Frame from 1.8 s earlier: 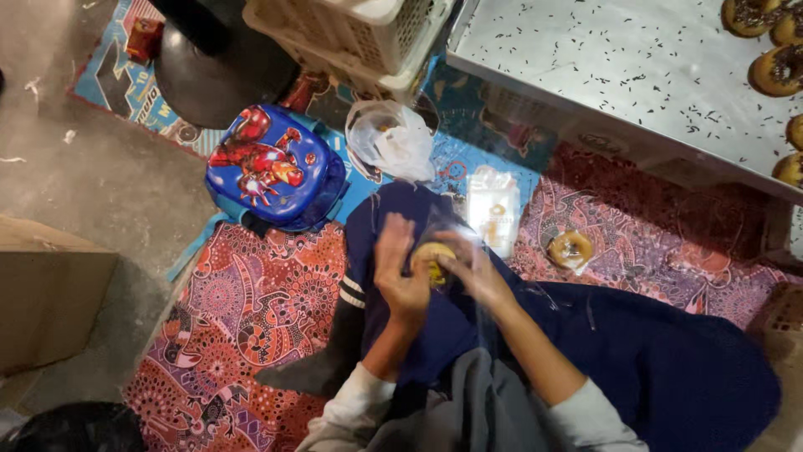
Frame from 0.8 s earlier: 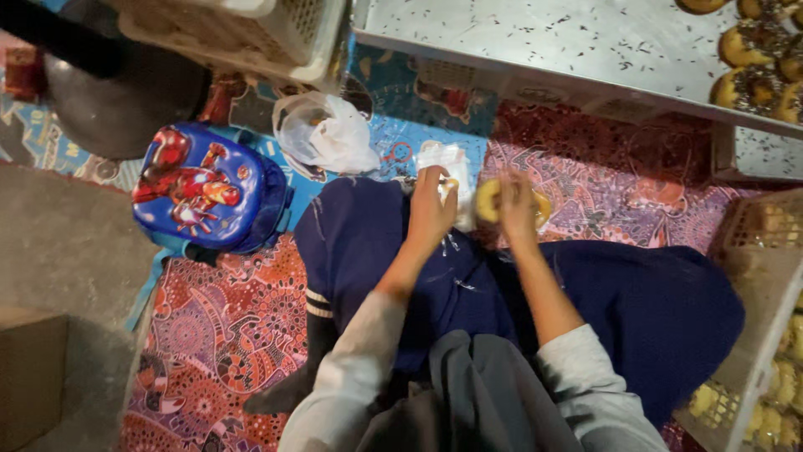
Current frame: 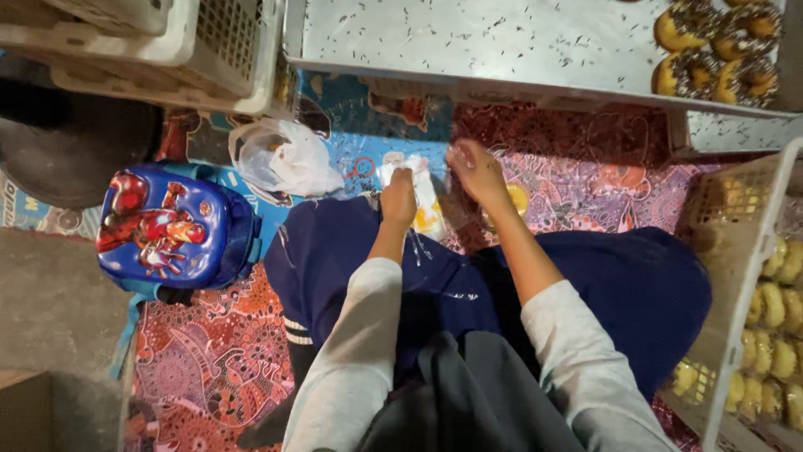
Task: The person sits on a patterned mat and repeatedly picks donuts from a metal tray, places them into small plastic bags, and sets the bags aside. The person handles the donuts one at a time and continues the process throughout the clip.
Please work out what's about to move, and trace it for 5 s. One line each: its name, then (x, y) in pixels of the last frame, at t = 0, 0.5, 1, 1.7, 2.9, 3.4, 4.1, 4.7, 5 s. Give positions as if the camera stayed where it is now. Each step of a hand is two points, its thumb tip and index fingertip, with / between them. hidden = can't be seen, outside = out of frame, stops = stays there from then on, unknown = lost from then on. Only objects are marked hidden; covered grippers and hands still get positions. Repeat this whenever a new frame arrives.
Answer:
chocolate sprinkle donut: outside outside outside outside (420, 168) (426, 181) (433, 196) (432, 201) (423, 201)
clear bag with yellow logo: (418, 196) (411, 189) (433, 188) (415, 138) (372, 136) (384, 154) (393, 168) (391, 175) (400, 176)
left hand: (409, 185)/(410, 178) (430, 182)/(432, 178) (433, 159)/(424, 136) (396, 123)/(401, 121) (366, 138)/(392, 113) (376, 164)/(403, 148) (374, 175)/(395, 148) (360, 178)/(377, 156) (379, 179)/(388, 154)
right hand: (452, 160)/(461, 148) (468, 164)/(479, 145) (468, 168)/(475, 148) (571, 56)/(608, 48) (430, 201)/(440, 160) (429, 204)/(433, 170) (434, 215)/(437, 181) (436, 223)/(440, 188) (434, 224)/(439, 188)

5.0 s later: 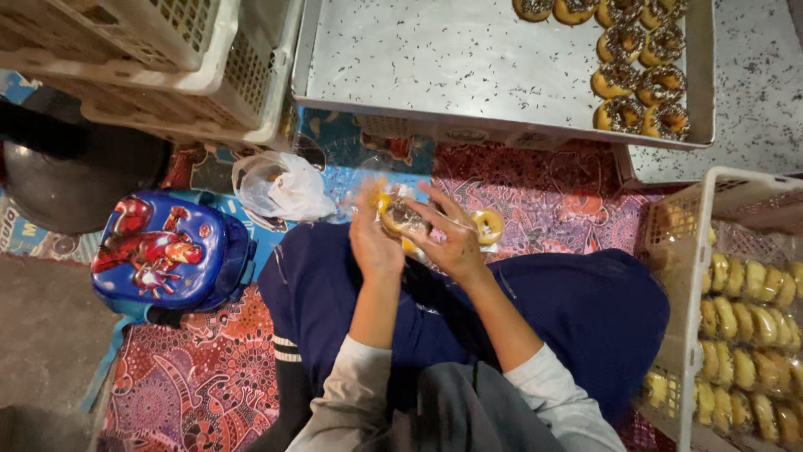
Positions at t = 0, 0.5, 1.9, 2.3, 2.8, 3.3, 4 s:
chocolate sprinkle donut: (401, 217) (409, 207) hidden (317, 291) (335, 316) (314, 278) (334, 283)
clear bag with yellow logo: (381, 201) (385, 200) hidden (316, 289) (326, 302) (313, 278) (334, 282)
left hand: (363, 201)/(371, 182) (400, 214)/(415, 214) (322, 288)/(326, 277) (302, 293)/(287, 278) (302, 302)/(313, 297) (292, 296)/(299, 299) (316, 310)/(320, 312)
right hand: (411, 237)/(415, 203) (407, 220)/(415, 189) (339, 261)/(324, 242) (352, 300)/(345, 275) (346, 285)/(347, 286) (349, 256)/(347, 266) (354, 293)/(355, 291)

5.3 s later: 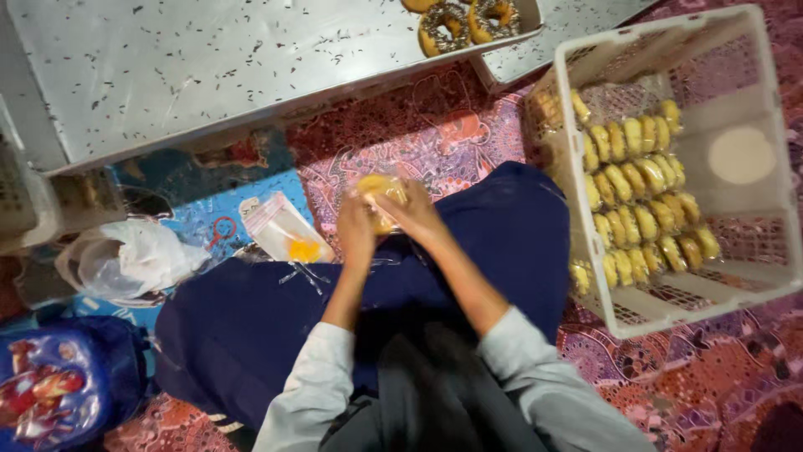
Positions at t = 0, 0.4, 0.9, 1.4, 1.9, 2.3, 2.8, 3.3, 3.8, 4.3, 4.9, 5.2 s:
bagged donut: (381, 220) (609, 129) (595, 109) stops
bagged donut: (381, 205) (620, 111) (603, 103) (606, 110) stops
chocolate sprinkle donut: (378, 190) (636, 98) (610, 95) (634, 110) (634, 110) (634, 110) (617, 102) (610, 105) (604, 100) (591, 113) (620, 113) (620, 113)
clear bag with yellow logo: (378, 190) (636, 98) (610, 95) (634, 110) (634, 110) (634, 110) (617, 102) (610, 105) (604, 100) (591, 113) (620, 113) (620, 113)
clear bag with yellow logo: (286, 231) (286, 231) (283, 235) (271, 227) (337, 219) (362, 189) (344, 217) (344, 208) (343, 211) (334, 221) (339, 196) (338, 202)
left hand: (356, 202)/(360, 192) (326, 214)/(317, 210) (275, 241)/(270, 237) (338, 205)/(341, 194) (318, 206)/(313, 192) (364, 212)/(331, 186) (296, 192)/(314, 194) (301, 189)/(316, 192) (303, 189)/(318, 192) (295, 198)/(309, 199) (311, 182)/(320, 176) (305, 180)/(324, 177)
right hand: (380, 202)/(394, 182) (613, 123)/(624, 102) (589, 109)/(632, 90) (496, 151)/(492, 128) (383, 196)/(378, 168) (378, 227)/(369, 192) (607, 89)/(620, 100) (600, 122)/(613, 107) (579, 121)/(606, 96) (579, 132)/(611, 111) (558, 153)/(559, 147) (575, 185)/(577, 173)

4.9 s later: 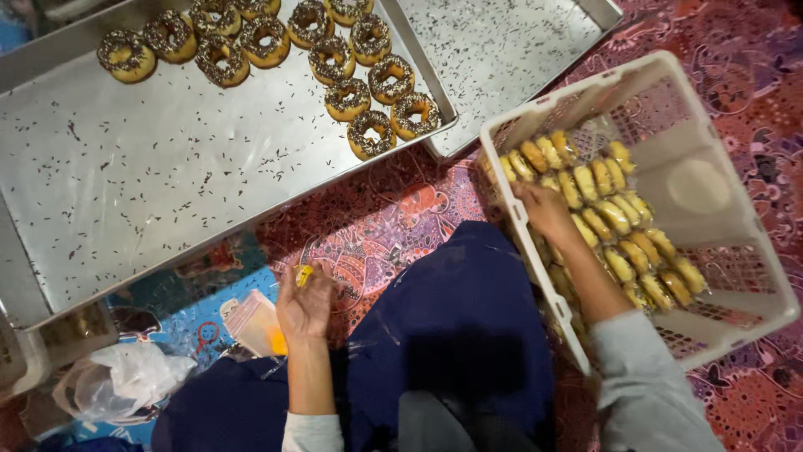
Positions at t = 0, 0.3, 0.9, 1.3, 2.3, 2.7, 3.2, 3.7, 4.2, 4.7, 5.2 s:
chocolate sprinkle donut: (371, 134) (371, 134) (371, 134) (355, 140) (247, 310) (244, 447) outside outside outside (259, 394) (293, 353)
clear bag with yellow logo: (310, 285) (309, 292) (319, 269) (281, 276) (214, 317) outside outside outside outside (259, 398) (293, 355)
clear bag with yellow logo: (256, 324) (256, 324) (256, 324) (256, 324) (256, 324) (256, 324) (256, 324) (256, 324) (256, 324) (256, 324) (286, 310)
left hand: (286, 271)/(295, 261) (279, 271)/(297, 264) (288, 255)/(308, 241) (245, 261)/(265, 245) (257, 317)/(246, 282) outside outside outside outside (266, 415)/(266, 419) (290, 306)/(290, 302)
right hand: (522, 189)/(523, 180) (546, 216)/(545, 204) (425, 266)/(417, 233) (350, 161)/(368, 109) (264, 327)/(242, 292) (269, 433)/(249, 401) outside outside/(252, 423) (244, 439)/(241, 438) (291, 358)/(294, 340) (309, 279)/(311, 260)

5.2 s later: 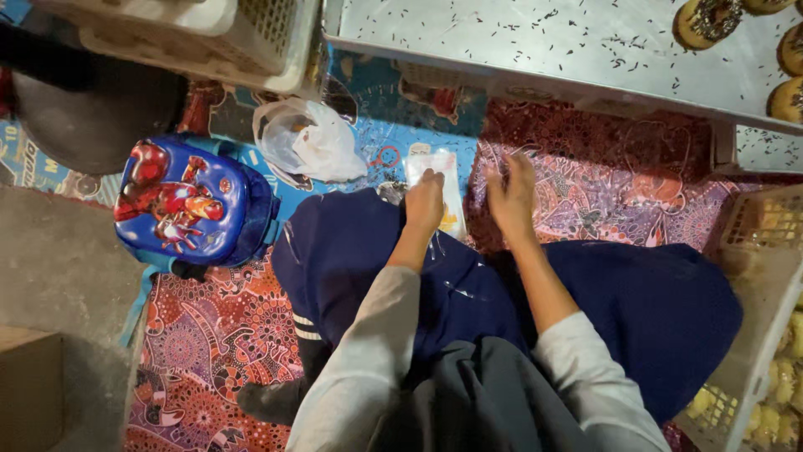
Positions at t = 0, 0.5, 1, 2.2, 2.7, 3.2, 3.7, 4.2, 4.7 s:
chocolate sprinkle donut: (447, 223) (484, 215) (516, 208) stops
clear bag with yellow logo: (447, 224) (484, 216) (516, 208) stops
chocolate sprinkle donut: (708, 20) (708, 20) (708, 20) (420, 192) (358, 297) (371, 284) (366, 280) (377, 323) (365, 268)
clear bag with yellow logo: (435, 188) (448, 187) (458, 152) (397, 183) (359, 270) (376, 272) (374, 268) (380, 306) (364, 264)
left hand: (441, 187)/(442, 185) (457, 162)/(447, 143) (447, 122)/(439, 116) (430, 239)/(420, 209) (335, 256)/(344, 245) (343, 267)/(351, 255) (341, 260)/(340, 248) (351, 288)/(361, 289) (341, 275)/(344, 284)
right hand: (491, 175)/(504, 163) (488, 182)/(487, 153) (551, 122)/(555, 117) (432, 213)/(431, 164) (354, 288)/(357, 279) (417, 211)/(411, 188) (394, 258)/(382, 253) (405, 293)/(399, 292) (401, 266)/(402, 268)

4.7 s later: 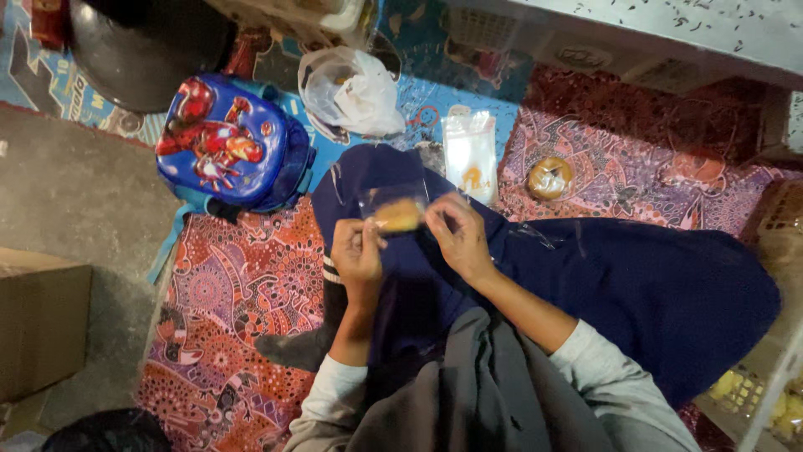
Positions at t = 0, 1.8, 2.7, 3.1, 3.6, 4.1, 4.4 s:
chocolate sprinkle donut: (398, 216) (569, 163) stops
clear bag with yellow logo: (397, 212) (569, 163) stops
chocolate sprinkle donut: outside outside (522, 76) (539, 123) (563, 149) (527, 155) (522, 171)
clear bag with yellow logo: (469, 156) (509, 77) (466, 65) (445, 93) (449, 116) (466, 133) (455, 136)
left hand: (374, 220)/(376, 229) (488, 61)/(480, 57) (421, 55)/(443, 33) (415, 75)/(427, 68) (427, 95)/(435, 89) (434, 109)/(444, 89) (445, 110)/(442, 84)
right hand: (433, 217)/(434, 221) (683, 17)/outside (494, 121)/(518, 70) (509, 151)/(541, 105) (522, 175)/(550, 125) (493, 182)/(518, 136) (490, 193)/(499, 146)

